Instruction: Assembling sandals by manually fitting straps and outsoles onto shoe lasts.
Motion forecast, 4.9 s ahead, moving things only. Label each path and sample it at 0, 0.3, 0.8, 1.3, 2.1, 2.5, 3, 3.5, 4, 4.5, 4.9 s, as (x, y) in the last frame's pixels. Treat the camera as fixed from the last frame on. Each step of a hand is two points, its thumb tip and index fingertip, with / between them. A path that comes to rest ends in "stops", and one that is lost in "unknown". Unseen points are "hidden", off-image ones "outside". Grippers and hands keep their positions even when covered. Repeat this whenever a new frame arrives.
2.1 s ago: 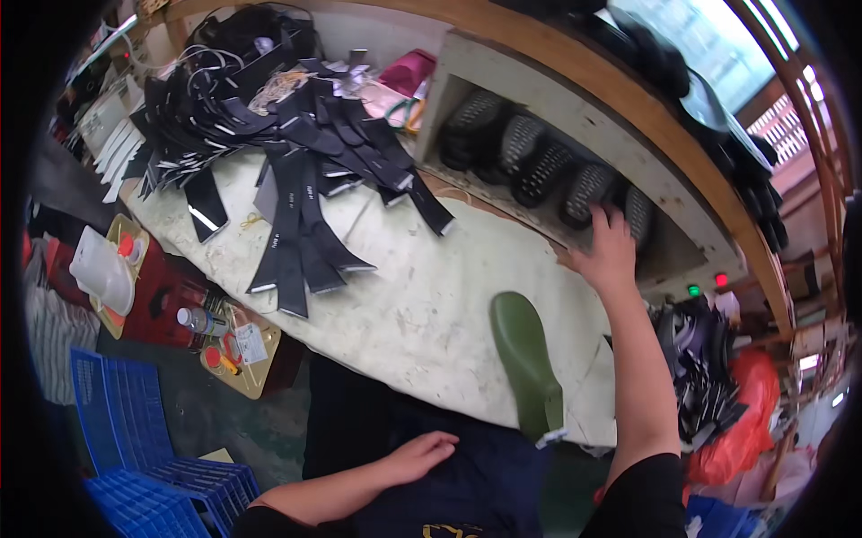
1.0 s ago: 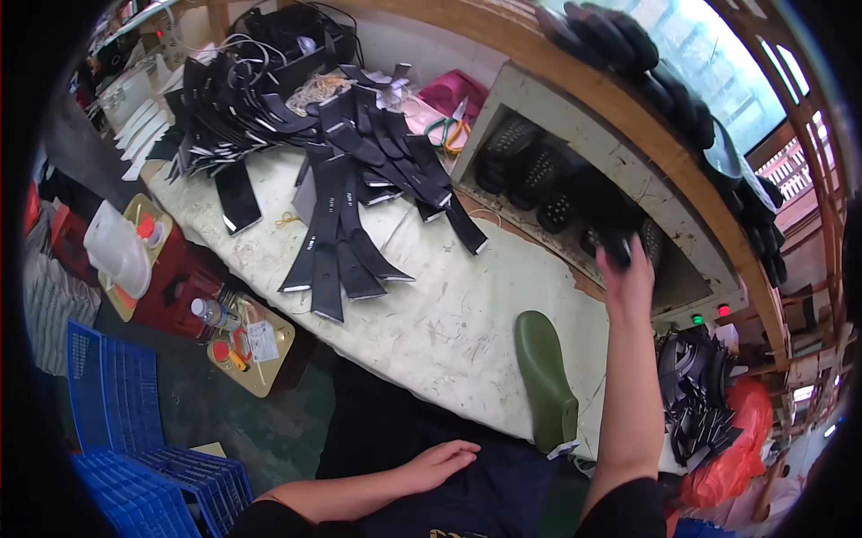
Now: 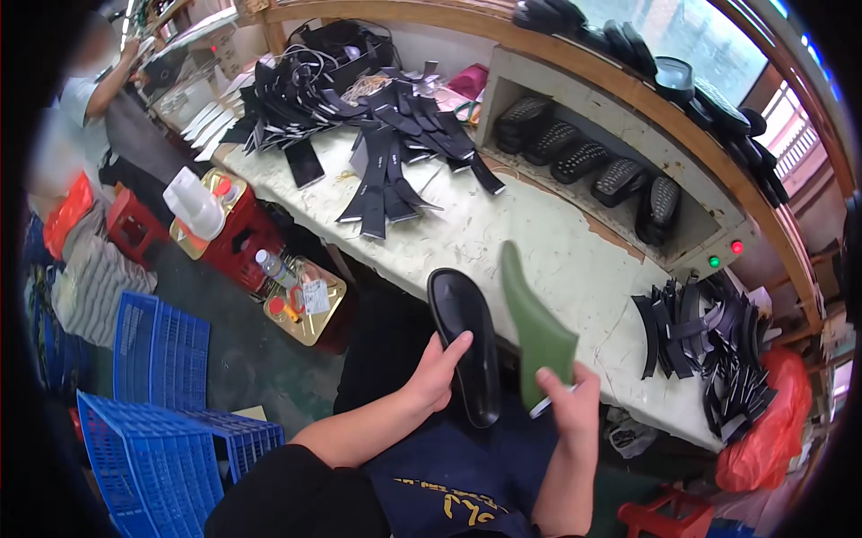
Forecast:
green shoe last: (536, 330) (447, 348) (433, 364) (413, 422) (422, 403) (476, 405) (500, 408) (469, 456) (483, 427) (497, 417) (463, 418)
black sandal sole with studded underside: (465, 344) (493, 362) (478, 352) (454, 400) (471, 379) (525, 366) (543, 342) (531, 345) (518, 349) (541, 359) (512, 380)
plain gray strap: hidden hidden hidden hidden (650, 331) (649, 328) (583, 382) (522, 429) (497, 405) (492, 394) (487, 401)
left hand: (467, 339)/(468, 326) (434, 325)/(470, 329) (396, 332)/(454, 323) (406, 391)/(455, 395) (414, 395)/(468, 390) (474, 390)/(492, 388) (504, 408)/(512, 384) (495, 432)/(496, 396) (493, 418)/(501, 392) (494, 405)/(511, 393) (455, 394)/(481, 401)
right hand: (541, 370)/(548, 358) (478, 427)/(492, 409) (486, 441)/(493, 428) (464, 479)/(467, 475) (640, 408)/(636, 411) (650, 376)/(649, 358) (564, 412)/(557, 397) (484, 381)/(473, 352) (504, 367)/(522, 346) (575, 418)/(554, 422) (525, 434)/(529, 435)

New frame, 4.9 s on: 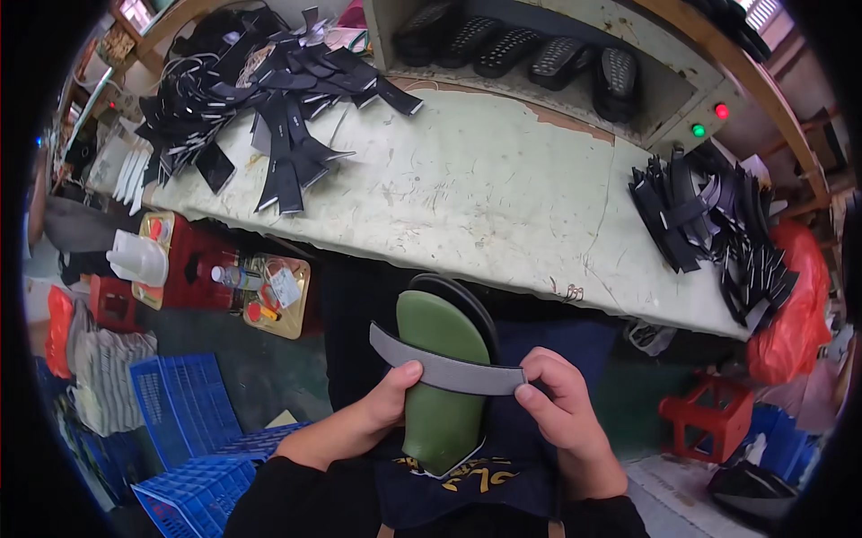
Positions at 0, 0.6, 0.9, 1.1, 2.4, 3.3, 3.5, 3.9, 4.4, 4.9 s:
green shoe last: (444, 383) (369, 400) (375, 400) (374, 399) (514, 414) (519, 434) (517, 447) (532, 436) (496, 466) (483, 477)
black sandal sole with studded underside: (482, 330) (396, 376) (402, 374) (403, 373) hidden (524, 375) (530, 383) (518, 397) (526, 403) (499, 429)
plain gray strap: (448, 373) (413, 431) (427, 431) (427, 431) (487, 370) (494, 412) (490, 427) (465, 449) (465, 433) (475, 457)
left hand: (420, 364)/(462, 355) (420, 380)/(430, 393) (436, 380)/(432, 392) (436, 385)/(433, 394) (504, 370)/(529, 357) (511, 409)/(481, 406) (519, 432)/(485, 427) (522, 465)/(474, 445) (524, 450)/(485, 425) (544, 449)/(544, 360)
right hand: (515, 392)/(522, 389) (442, 450)/(457, 443) (453, 440)/(469, 436) (454, 437)/(471, 436) (510, 311)/(535, 300) (538, 327)/(556, 336) (546, 343)/(561, 351) (543, 398)/(553, 389) (557, 416)/(560, 404) (557, 441)/(565, 425)

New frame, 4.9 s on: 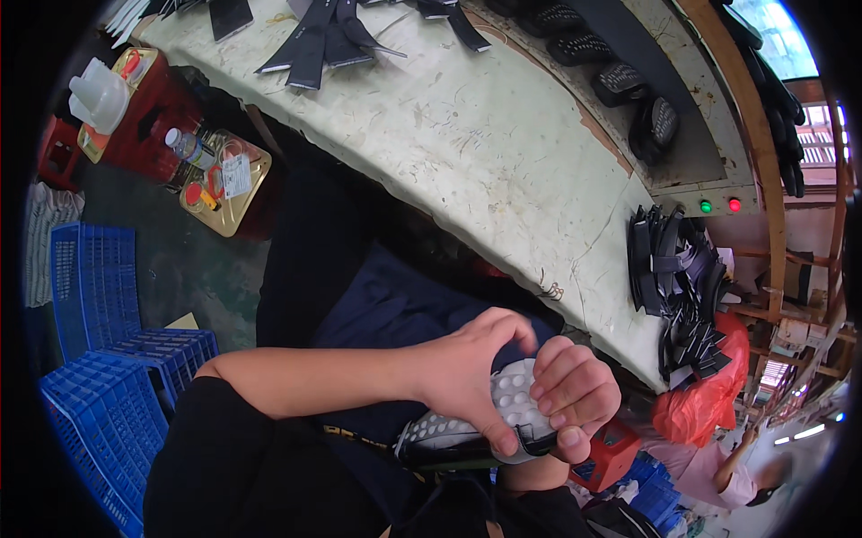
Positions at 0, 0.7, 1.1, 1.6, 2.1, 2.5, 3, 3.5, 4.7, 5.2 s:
green shoe last: (465, 465) (444, 347) (394, 280) (446, 314) (434, 330) (396, 333) (383, 342) (390, 372) (378, 365) (434, 339)
black sandal sole with studded underside: (492, 414) (447, 248) (434, 192) (501, 264) (488, 320) (426, 324) (416, 310) (418, 312) (408, 329) (468, 343)
plain gray strap: (516, 452) (457, 303) (403, 255) (463, 281) (454, 310) (413, 299) (395, 319) (399, 351) (388, 340) (447, 313)
gray and black strap with buckle: hidden hidden (399, 23) (529, 187) (415, 373) (386, 400) (394, 403) (402, 413) (386, 417) (424, 397)
left hand: (511, 440)/(530, 349) (436, 359)/(466, 323) (368, 294)/(398, 255) (430, 311)/(458, 307) (399, 363)/(433, 348) (374, 324)/(439, 301) (368, 309)/(440, 295) (352, 310)/(449, 311) (342, 318)/(432, 321) (415, 336)/(447, 308)
right hand: (560, 438)/(559, 422) (443, 209)/(464, 193) (410, 36)/(422, 30) (625, 259)/(579, 226) (468, 407)/(463, 411) (448, 420)/(436, 422) (440, 414)/(442, 423) (439, 418)/(440, 433) (439, 400)/(441, 373) (501, 354)/(514, 303)

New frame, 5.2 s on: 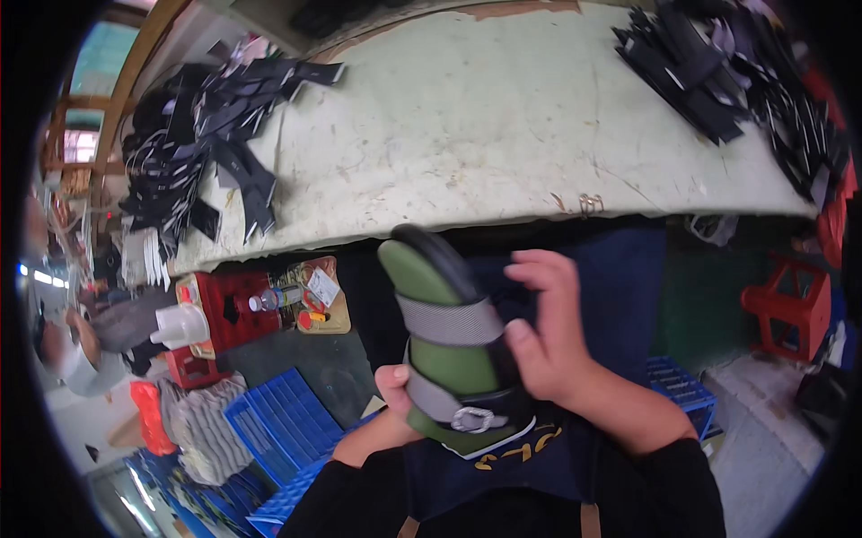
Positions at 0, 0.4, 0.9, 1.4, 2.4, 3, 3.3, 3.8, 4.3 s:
green shoe last: (447, 352) (542, 333) (557, 348) (551, 321) hidden hidden hidden hidden hidden
black sandal sole with studded underside: (492, 336) (494, 291) (516, 330) (498, 309) (484, 314) (486, 300) (487, 310) (487, 312) (484, 304)
plain gray strap: (448, 321) (527, 314) (538, 315) (530, 275) (510, 279) (506, 257) stops
gray and black strap with buckle: (458, 410) (511, 389) (548, 423) (530, 373) (516, 371) (519, 368) (521, 366) (522, 359) (519, 352)
left hand: (413, 364)/(458, 312) (500, 398)/(486, 295) (476, 329)/(527, 280) (511, 355)/(522, 290) (507, 355)/(486, 287) (508, 319)/(489, 285) (499, 316)/(492, 280) (504, 320)/(499, 284) (506, 319)/(502, 286)
right hand: (503, 343)/(510, 270) (557, 380)/(607, 374) (563, 371)/(605, 380) (513, 399)/(551, 387) (514, 405)/(536, 411) (491, 367)/(514, 366) (509, 342)/(525, 352) (523, 401)/(540, 405) (506, 397)/(521, 397)

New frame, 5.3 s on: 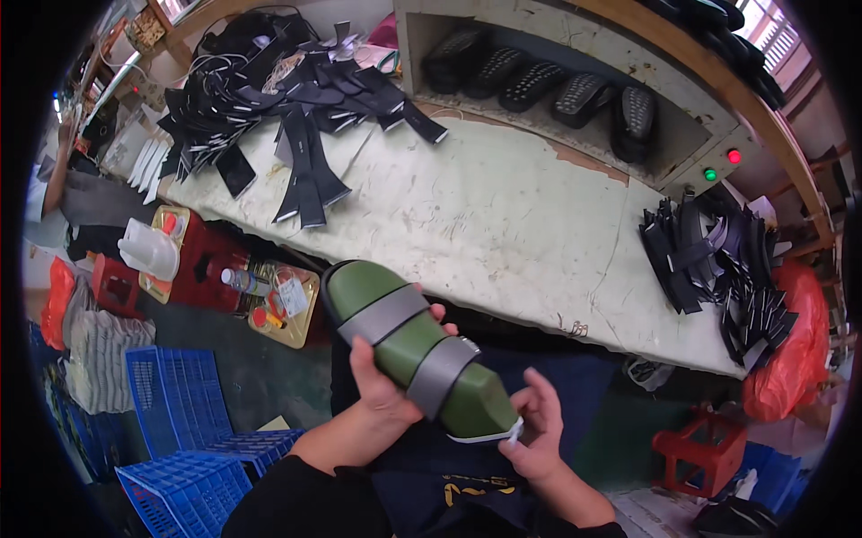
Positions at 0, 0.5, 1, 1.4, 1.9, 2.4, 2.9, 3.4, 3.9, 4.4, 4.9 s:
green shoe last: (420, 352) (424, 384) (550, 258) (556, 262) (556, 262) (556, 262) (556, 262) (556, 262) (556, 262) (556, 262) (556, 252)
black sandal sole with studded underside: (334, 299) (341, 361) (379, 336) (581, 440) hidden hidden hidden hidden hidden hidden hidden
plain gray strap: (382, 315) (418, 386) (305, 289) (588, 416) hidden hidden hidden hidden hidden hidden hidden
gray and black strap with buckle: (442, 374) (496, 402) (385, 339) (567, 483) hidden hidden hidden hidden hidden hidden hidden
black sandal sole with studded underside: (636, 116) (636, 116) (636, 116) (636, 116) (636, 116) (636, 116) (646, 120) (654, 122) (505, 265) (412, 329) (449, 347)
black sandal sole with studded underside: hidden hidden hidden hidden hidden (623, 132) (623, 132) (612, 129) (612, 104) (632, 118) (638, 132)
left hand: (353, 334)/(419, 290) (394, 468)/(402, 288) (266, 366)/(358, 226) (581, 472)/(624, 383) (458, 386)/(481, 376) (426, 356)/(426, 344) (436, 355)/(437, 346) (442, 365)/(443, 358) (475, 341)/(480, 271) (400, 348)/(437, 322) (446, 359)/(452, 334)
right hand: (491, 459)/(526, 381) (466, 415)/(510, 337) (559, 312)/(591, 279) (536, 467)/(554, 441) (607, 474)/(600, 463) (621, 143)/(641, 119) (640, 133)/(660, 124) (640, 135)/(666, 129) (631, 283)/(570, 271) (610, 144)/(608, 154) (566, 308)/(599, 276)

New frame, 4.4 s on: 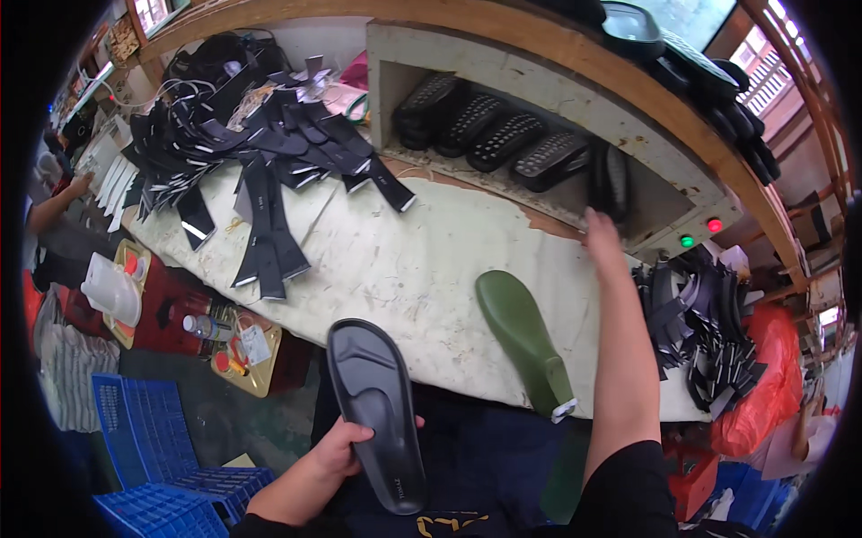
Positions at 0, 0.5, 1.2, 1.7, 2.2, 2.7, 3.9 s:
green shoe last: (523, 340) (523, 328) (376, 432) (364, 440) (349, 505) (338, 509) (405, 457)
black sandal sole with studded underside: (377, 414) (413, 421) (423, 429) (404, 426) (369, 471) (373, 488) (437, 403)
left hand: (366, 432)/(402, 402) (411, 432)/(416, 406) (333, 419)/(400, 407) (319, 423)/(378, 402) (335, 460)/(380, 462) (342, 522)/(390, 502) (385, 439)/(427, 444)
right hand: (585, 207)/(582, 215) (531, 385)/(566, 351) (436, 508)/(444, 487) (442, 494)/(452, 482) (433, 520)/(437, 512) (437, 516)/(467, 509) (647, 393)/(659, 377)

